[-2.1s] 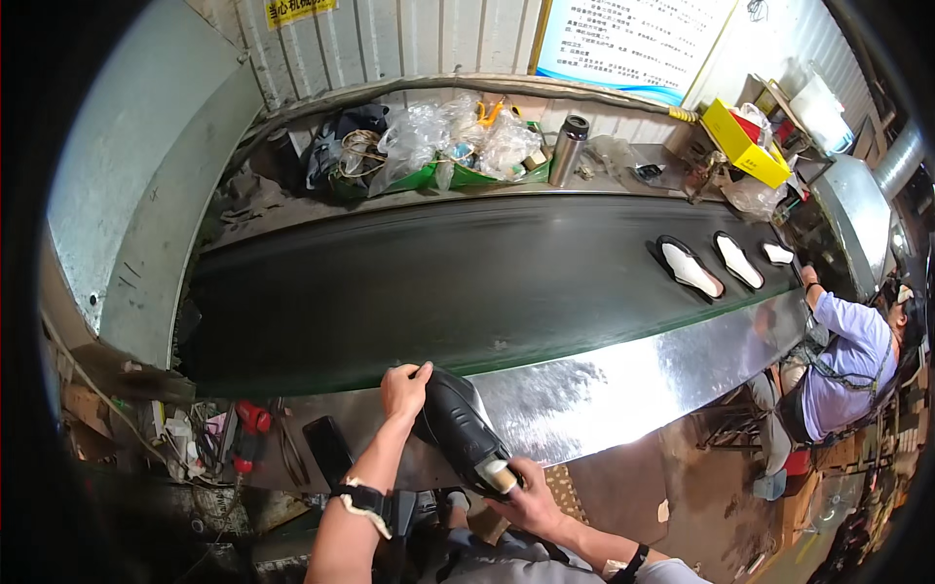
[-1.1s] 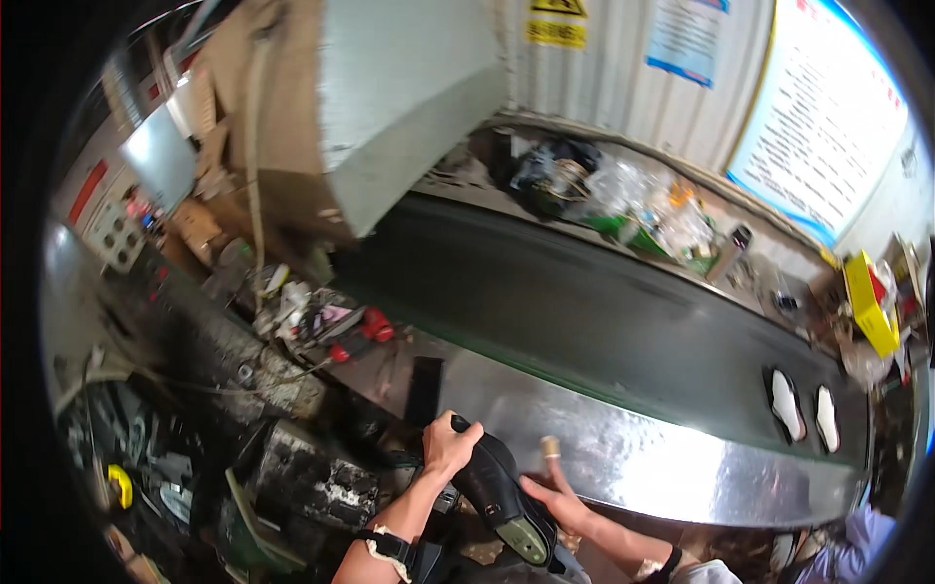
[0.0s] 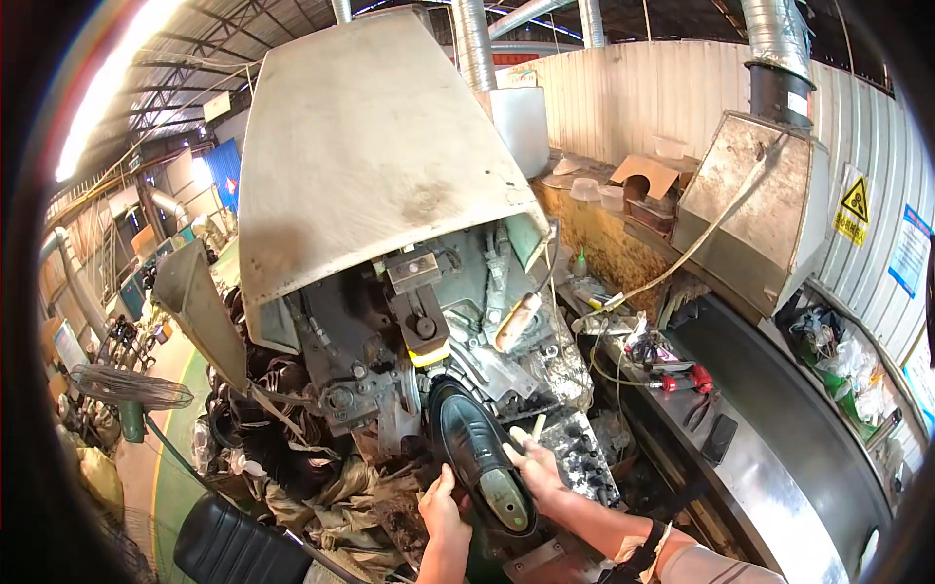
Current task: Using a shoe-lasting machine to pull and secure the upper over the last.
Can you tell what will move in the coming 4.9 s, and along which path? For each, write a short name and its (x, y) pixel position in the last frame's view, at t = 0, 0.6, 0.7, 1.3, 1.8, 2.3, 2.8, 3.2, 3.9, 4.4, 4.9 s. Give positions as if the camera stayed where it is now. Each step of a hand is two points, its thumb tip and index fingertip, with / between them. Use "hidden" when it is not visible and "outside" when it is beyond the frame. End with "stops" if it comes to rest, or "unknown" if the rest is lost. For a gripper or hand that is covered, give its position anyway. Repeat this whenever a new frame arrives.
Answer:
black leather shoe on green last: (479, 457) (479, 454) (480, 456) (482, 463) (481, 465) (486, 466) (486, 466) (479, 455) (482, 448) (463, 430) (452, 439)
left hand: (445, 469)/(457, 469) (442, 455)/(454, 457) (441, 458)/(452, 460) (442, 459)/(456, 460) (439, 458)/(456, 449) (383, 534)/(390, 535) (428, 568)/(428, 571) (439, 483)/(450, 481) (449, 460)/(468, 451) (513, 465)/(453, 446) (505, 469)/(449, 445)
right hand: (505, 446)/(512, 434) (499, 438)/(511, 426) (498, 438)/(507, 425) (497, 437)/(507, 426) (498, 430)/(502, 420) (585, 438)/(599, 427) (598, 449)/(614, 432) (505, 437)/(486, 451) (510, 439)/(486, 455) (551, 486)/(555, 473) (545, 472)/(551, 469)

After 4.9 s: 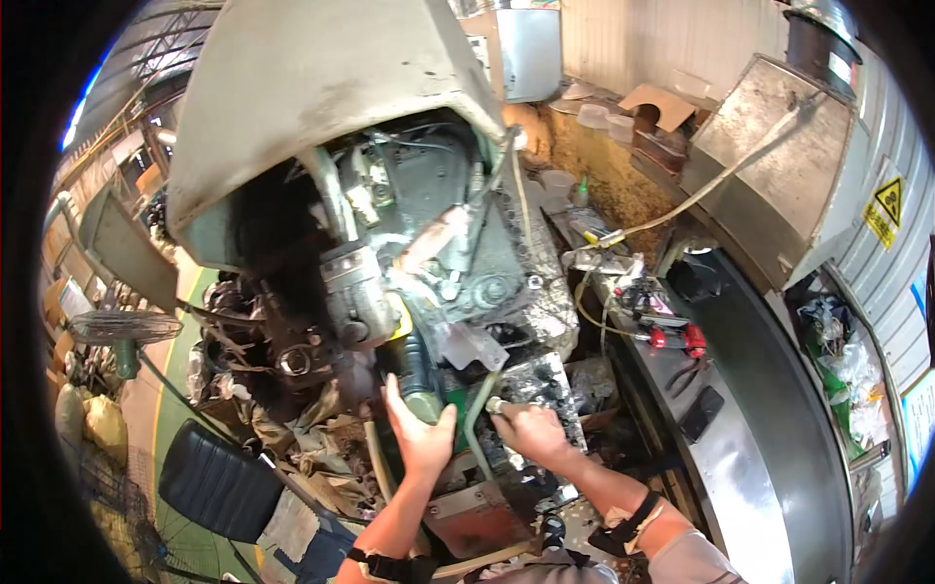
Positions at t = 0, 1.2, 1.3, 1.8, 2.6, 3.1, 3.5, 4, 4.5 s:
black leather shoe on green last: (412, 368) (410, 374) (410, 374) (410, 374) (429, 375) (439, 377) (432, 438) (558, 503) (782, 547)
left hand: (450, 410)/(392, 376) (446, 412)/(390, 378) (446, 412)/(390, 378) (447, 412)/(391, 379) (461, 412)/(406, 375) (417, 455)/(409, 443) (385, 430)/(377, 406) (535, 447)/(529, 436) (667, 491)/(662, 484)
right hand: (496, 419)/(505, 415) (499, 417)/(502, 412) (499, 417)/(502, 412) (501, 415)/(504, 412) (502, 408)/(511, 402) (428, 434)/(462, 368) (457, 511)/(485, 429) (577, 577)/(620, 524) (799, 559)/(791, 557)

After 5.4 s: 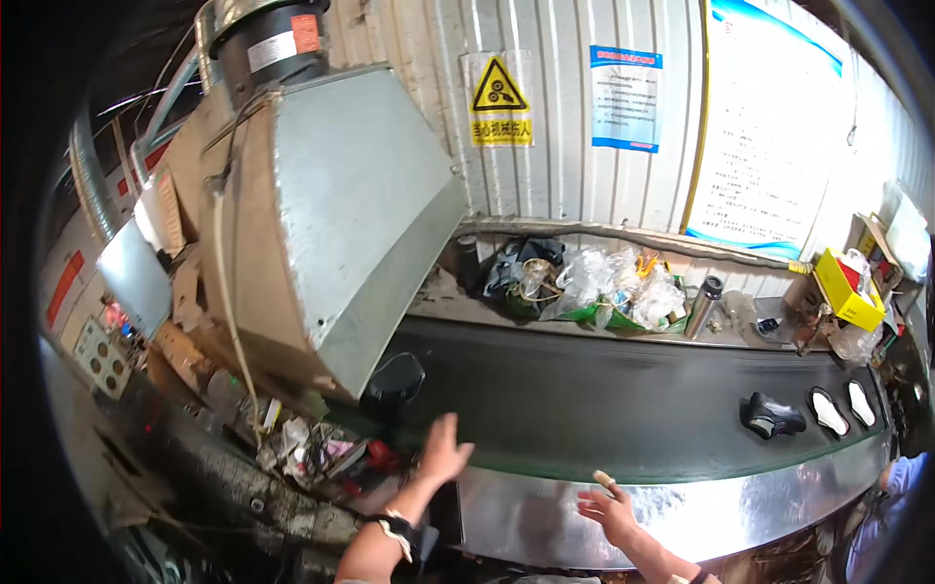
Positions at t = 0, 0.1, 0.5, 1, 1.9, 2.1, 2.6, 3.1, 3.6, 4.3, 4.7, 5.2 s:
black leather shoe upper: (392, 385) (395, 384) (516, 459) (556, 469) (637, 508) (635, 518) (550, 517) (545, 502) (545, 519) outside outside outside
green shoe last with white insole: hidden hidden hidden hidden (568, 507) (573, 518) (576, 555) hidden hidden hidden outside outside
left hand: (469, 451)/(452, 417) (423, 431)/(412, 394) (424, 374)/(423, 367) (381, 376)/(377, 364) (568, 560)/(585, 560) (584, 582)/(596, 575) (548, 470)/(547, 474) (538, 468)/(527, 466) (545, 489)/(524, 482) outside unknown
right hand: (594, 489)/(594, 480) (605, 493)/(610, 481) (549, 463)/(576, 451) (596, 473)/(590, 476) (676, 535)/(654, 529) (680, 539)/(665, 530) outside/(557, 566) (564, 583)/(596, 542) outside/(594, 549) outside outside outside

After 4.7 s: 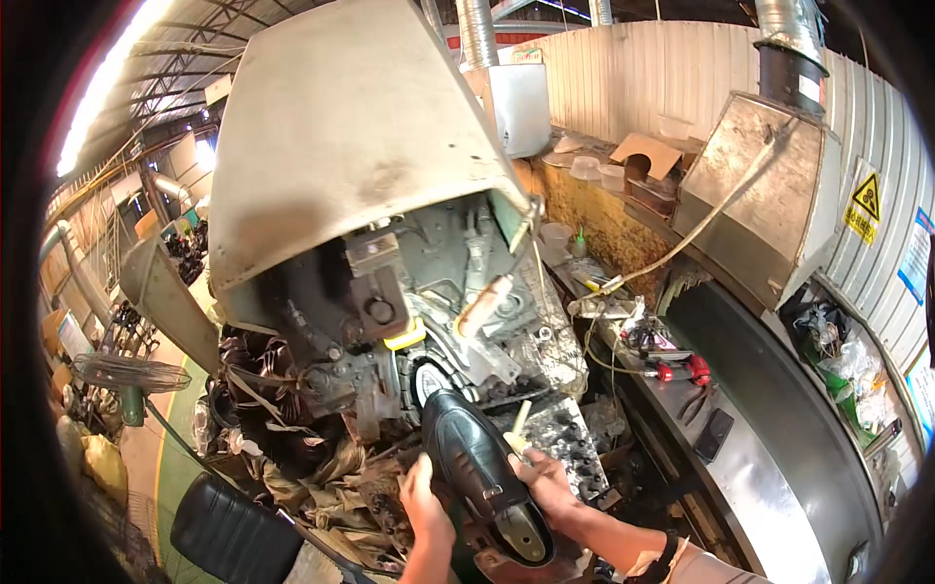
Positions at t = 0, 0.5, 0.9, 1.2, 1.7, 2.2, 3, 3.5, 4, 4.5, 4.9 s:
black leather shoe upper: (479, 470) (456, 430) (459, 435) (455, 437) (458, 444) (453, 434) stops
green shoe last with white insole: (519, 529) (467, 471) (471, 471) stops
left hand: (425, 457)/(438, 450) (420, 442)/(432, 444) (424, 445)/(436, 446) (423, 441)/(436, 441) (421, 444)/(436, 437) (417, 441)/(437, 433) (428, 453)/(446, 449) (392, 558)/(396, 560) (425, 567)/(421, 567) (406, 539)/(399, 533) (454, 471)/(414, 455)
right hand: (512, 460)/(509, 447) (476, 420)/(484, 406) (478, 418)/(486, 408) (479, 418)/(493, 403) (475, 415)/(493, 410) (481, 419)/(478, 426) (490, 434)/(478, 440) (568, 432)/(592, 414) (608, 441)/(631, 419) (611, 443)/(618, 431) (546, 453)/(547, 436)

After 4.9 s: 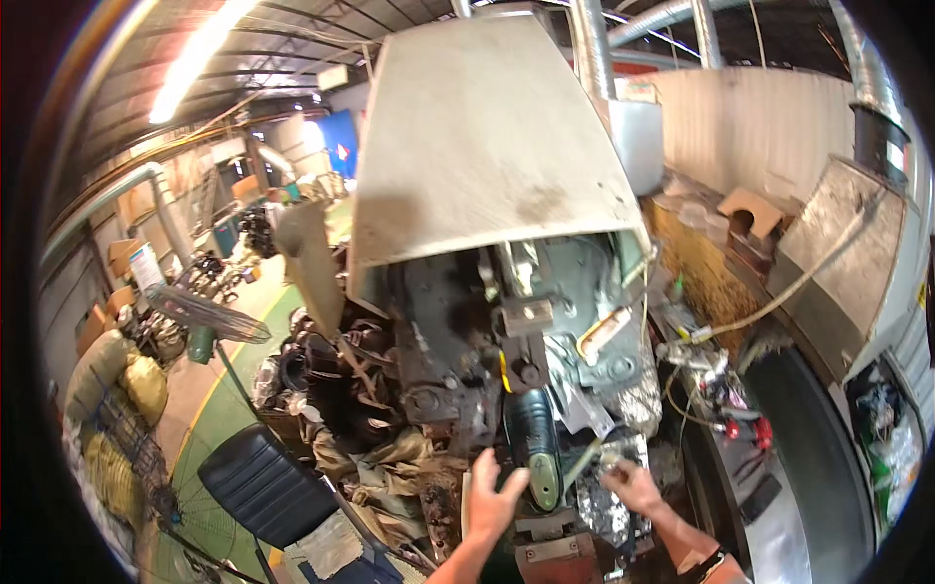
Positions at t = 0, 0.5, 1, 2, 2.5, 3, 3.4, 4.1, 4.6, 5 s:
black leather shoe upper: (533, 439) (529, 428) (524, 433) (540, 433) (551, 426) (554, 435) (554, 440) (534, 519) (602, 538) (718, 540)
green shoe last with white insole: (544, 480) (539, 464) (537, 466) (549, 461) (560, 459) (560, 466) (559, 468) (575, 563) outside (732, 567)
left hand: (522, 477)/(487, 456) (560, 471)/(510, 441) (560, 471)/(508, 442) (573, 467)/(521, 439) (584, 467)/(533, 436) (554, 470)/(527, 447) (518, 497)/(503, 484) (497, 485)/(497, 474) (579, 486)/(581, 475) (720, 493)/(710, 497)
right hand: (608, 481)/(612, 466) (596, 487)/(603, 473) (594, 484)/(599, 472) (616, 474)/(612, 465) (623, 472)/(628, 467) (556, 494)/(589, 441) (538, 491)/(583, 439) outside/(583, 525) outside/(664, 562) (744, 582)/(761, 561)

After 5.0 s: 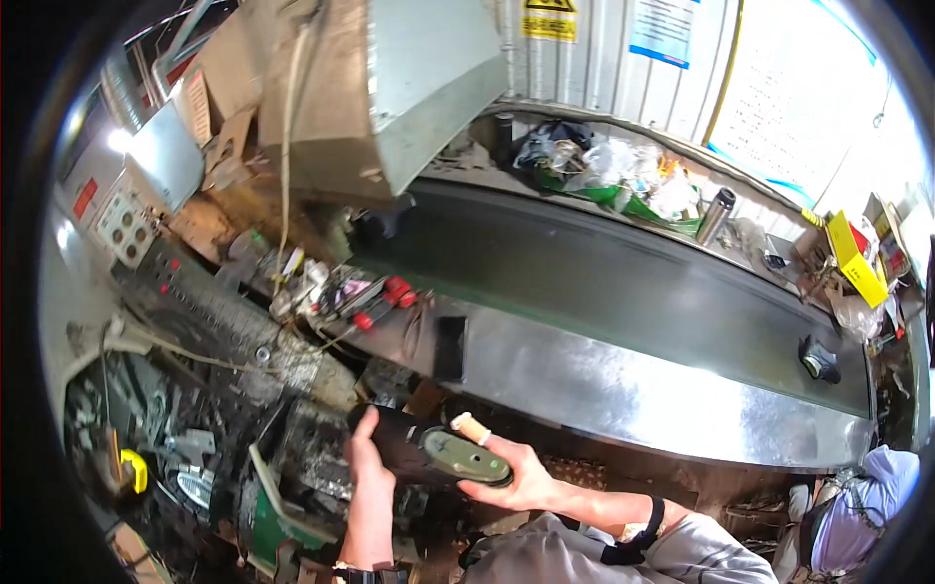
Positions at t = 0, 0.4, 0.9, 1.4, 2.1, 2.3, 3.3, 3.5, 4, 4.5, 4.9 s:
black leather shoe upper: (416, 447) (683, 343) (745, 348) stops
green shoe last with white insole: (462, 456) (679, 350) (746, 346) stops
black leather shoe upper: (380, 219) (380, 219) (380, 219) (426, 262) (500, 329) (518, 330) (607, 360) (567, 384) (557, 368) (573, 306) (561, 301)
green shoe last with white insole: hidden hidden hidden hidden hidden hidden (556, 328) (553, 297) (580, 350) stops
left hand: (371, 408)/(379, 409) (449, 457)/(434, 440) (437, 351)/(434, 336) (395, 245)/(396, 224) (399, 247)/(389, 242) (394, 247)/(381, 239) (609, 368)/(614, 371) (590, 324)/(594, 332) (584, 319)/(585, 323) (503, 265)/(504, 235) (519, 277)/(515, 230)
right hand: (464, 485)/(465, 446) (718, 338)/(709, 339) (675, 391)/(686, 382) (552, 330)/(565, 317) (536, 306)/(546, 308) (560, 313)/(565, 312) (630, 382)/(641, 365) (588, 404)/(616, 371) (597, 379)/(631, 335) (661, 353)/(637, 339) (655, 348)/(627, 335)

